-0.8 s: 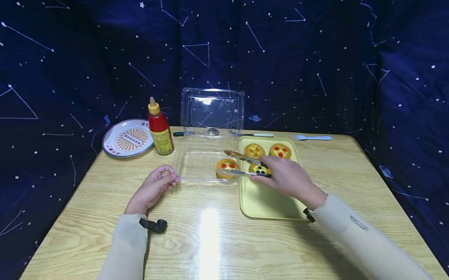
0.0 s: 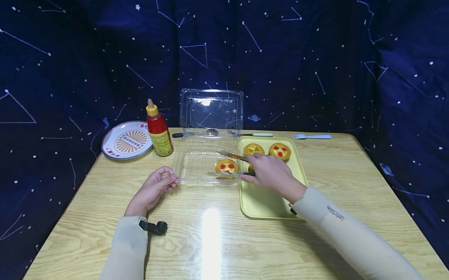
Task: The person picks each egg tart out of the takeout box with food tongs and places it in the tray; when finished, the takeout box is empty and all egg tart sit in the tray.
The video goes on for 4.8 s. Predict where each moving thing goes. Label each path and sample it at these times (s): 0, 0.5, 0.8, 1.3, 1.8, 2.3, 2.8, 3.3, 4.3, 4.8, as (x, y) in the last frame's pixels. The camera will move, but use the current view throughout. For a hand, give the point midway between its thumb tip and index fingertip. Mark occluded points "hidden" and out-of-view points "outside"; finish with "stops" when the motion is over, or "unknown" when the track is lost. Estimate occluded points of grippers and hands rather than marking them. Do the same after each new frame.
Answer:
metal food tongs: (244, 167) (239, 167) (242, 165) (255, 159) (286, 159) (305, 169) (306, 175) (306, 172) (332, 157) (331, 163)
egg tart with red berries: (227, 168) (222, 169) (223, 166) (237, 158) (267, 157) (288, 166) (286, 172) (282, 171) stops
right hand: (248, 168) (243, 170) (246, 170) (264, 167) (293, 167) (315, 178) (312, 181) (313, 178) (334, 156) (335, 159)

